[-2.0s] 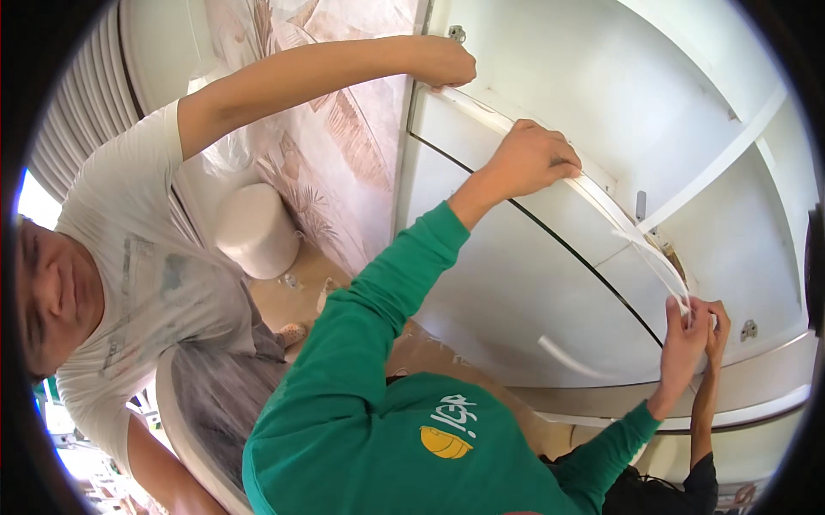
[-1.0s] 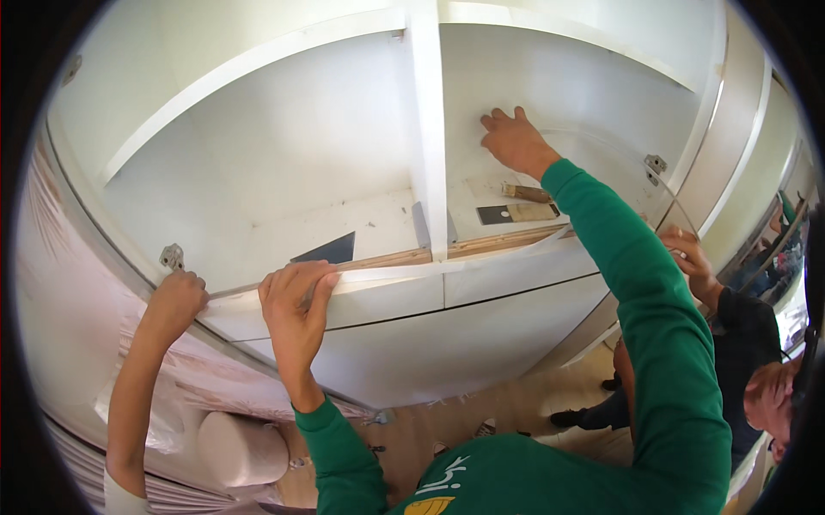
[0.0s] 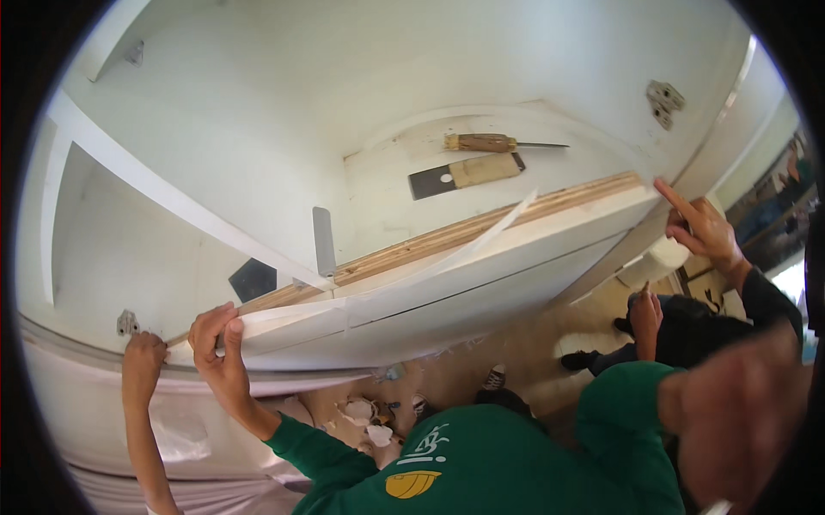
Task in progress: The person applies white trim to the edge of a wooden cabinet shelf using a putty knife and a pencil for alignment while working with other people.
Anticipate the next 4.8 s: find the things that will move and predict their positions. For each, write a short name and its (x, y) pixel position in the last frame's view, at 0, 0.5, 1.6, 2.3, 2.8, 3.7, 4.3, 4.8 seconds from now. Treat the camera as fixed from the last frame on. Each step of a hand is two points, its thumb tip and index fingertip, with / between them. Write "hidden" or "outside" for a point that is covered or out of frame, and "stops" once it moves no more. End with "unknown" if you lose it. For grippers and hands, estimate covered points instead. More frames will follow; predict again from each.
white edge trim strip: (329, 306) (318, 292) (314, 262) (292, 230) (382, 356) (464, 447) (452, 414) (451, 404)
left hand: (233, 322)/(229, 314) (238, 314)/(236, 302) (264, 293)/(264, 285) (251, 274)/(250, 242) (232, 338)/(195, 317) (406, 435)/(412, 430) (444, 438)/(458, 440) (448, 434)/(450, 432)

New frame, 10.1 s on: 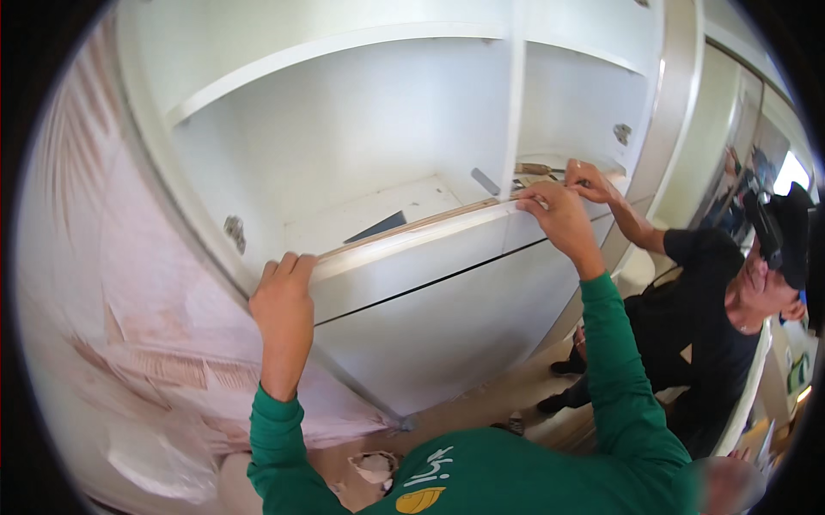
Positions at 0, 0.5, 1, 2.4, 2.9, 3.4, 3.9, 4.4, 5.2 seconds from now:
white edge trim strip: (432, 232) (446, 230) (416, 236) (368, 247) (387, 248) (458, 246) (424, 243) (394, 246) (371, 246)
yellow pencil: hidden hidden hidden (413, 240) (438, 256) (543, 270) (481, 347) (440, 371) (430, 378)
left hand: (296, 277)/(309, 263) (296, 276)/(304, 264) (324, 276)/(325, 263) (319, 271)/(319, 265) (309, 278)/(317, 261) (289, 282)/(296, 267) (307, 281)/(310, 266) (327, 268)/(325, 262) (337, 264)/(334, 257)
right hand: (521, 203)/(526, 199) (562, 198)/(545, 199) (456, 230)/(449, 220) (390, 236)/(388, 235) (406, 256)/(406, 247) (534, 259)/(516, 279) (462, 361)/(444, 356) (430, 380)/(415, 378) (418, 391)/(406, 383)

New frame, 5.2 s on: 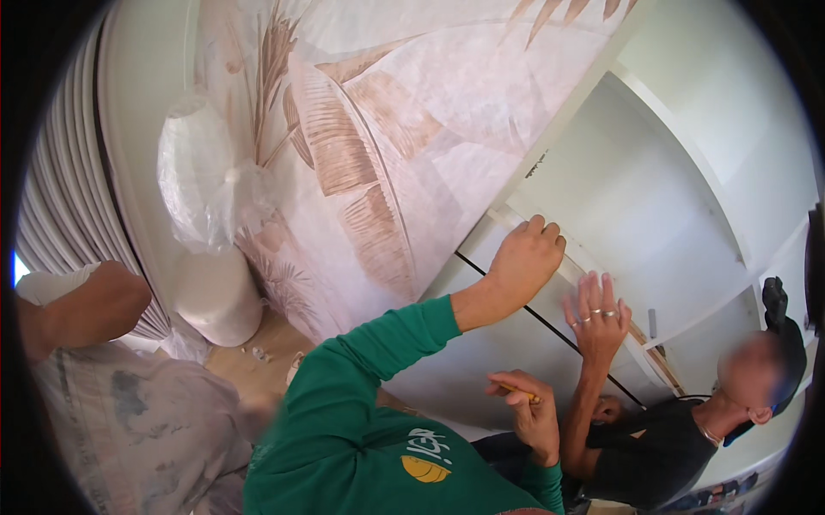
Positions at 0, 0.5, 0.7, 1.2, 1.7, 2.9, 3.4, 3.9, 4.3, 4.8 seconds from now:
white edge trim strip: (571, 276) (623, 338) (623, 337) (627, 339) hidden (598, 304) (583, 281) (572, 276) (612, 312) (616, 326)
yellow pencil: (518, 391) (523, 401) (521, 403) (527, 408) (509, 405) (489, 421) (605, 316) (590, 303) (566, 296) (593, 336)
left hand: (538, 257)/(544, 251) (526, 251)/(531, 244) (527, 253)/(534, 244) (536, 262)/(543, 253) (554, 259)/(554, 252) (544, 261)/(549, 255) (534, 257)/(541, 251) (533, 252)/(538, 249) (519, 238)/(533, 237) (506, 223)/(522, 227)
right hand: (505, 390)/(492, 376) (512, 401)/(498, 385) (508, 402)/(494, 386) (506, 406)/(492, 387) (480, 405)/(471, 388) (467, 425)/(456, 412) (592, 293)/(599, 275) (582, 283)/(585, 280) (570, 288)/(573, 281) (600, 320)/(610, 309)

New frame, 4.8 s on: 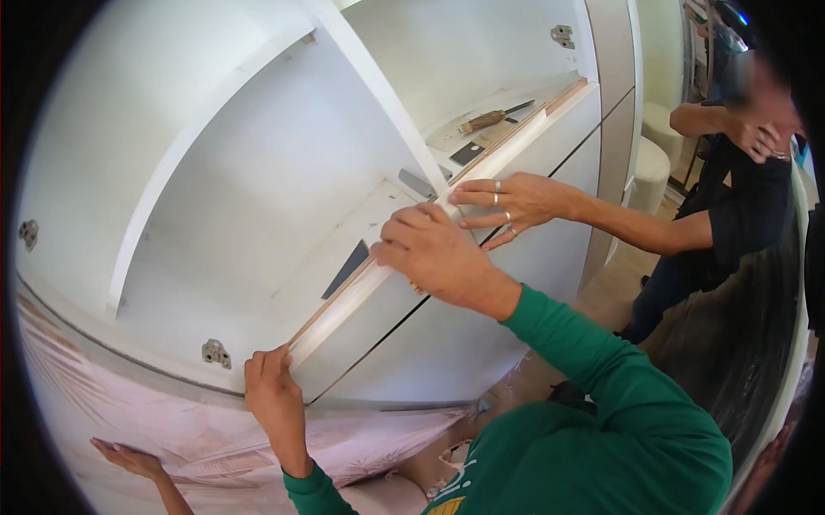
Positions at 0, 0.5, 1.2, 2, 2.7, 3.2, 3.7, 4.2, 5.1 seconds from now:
white edge trim strip: (419, 229) (419, 253) (421, 265) (424, 270) (421, 270) (420, 265) stops
yellow pencil: (415, 286) (484, 219) (486, 207) stops
left hand: (283, 366)/(285, 352) (278, 376)/(281, 362) (280, 383)/(281, 366) (277, 386)/(279, 369) stops
right hand: (397, 269)/(383, 257) (468, 226)/(462, 216) (467, 217)/(466, 206) (460, 219)/(459, 206) stops

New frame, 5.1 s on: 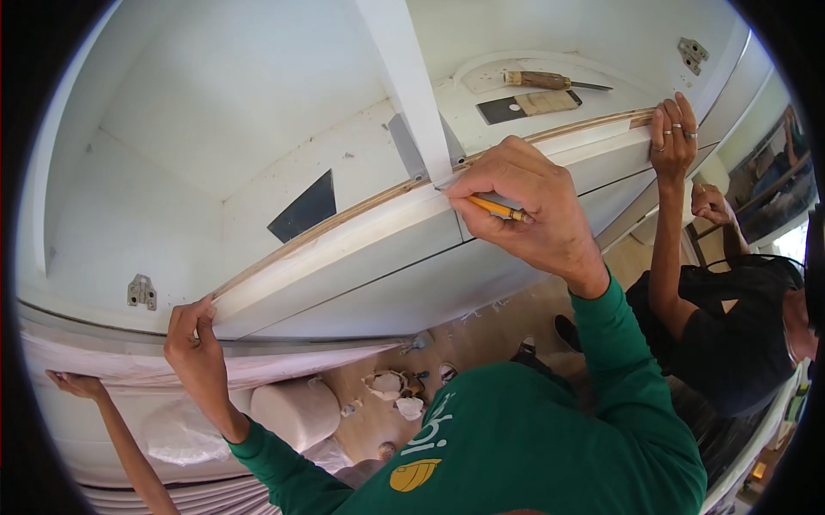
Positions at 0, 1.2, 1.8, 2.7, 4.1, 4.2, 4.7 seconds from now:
white edge trim strip: (402, 214) (402, 199) (409, 186) (416, 212) (594, 180) (561, 333) (344, 452)
yellow pencil: (490, 206) (558, 169) (553, 189) (544, 222) hidden hidden (468, 372)
left hand: (201, 314)/(205, 299) (202, 313)/(206, 297) (206, 300)/(206, 285) (401, 317)/(363, 272) (347, 379)/(333, 363) (388, 433)/(367, 415) (370, 457)/(379, 448)
right hand: (460, 203)/(461, 194) (514, 161)/(514, 136) (499, 157)/(501, 151) (526, 253)/(523, 253) (570, 44)/(568, 33) (570, 64)/(564, 42) (468, 382)/(464, 375)

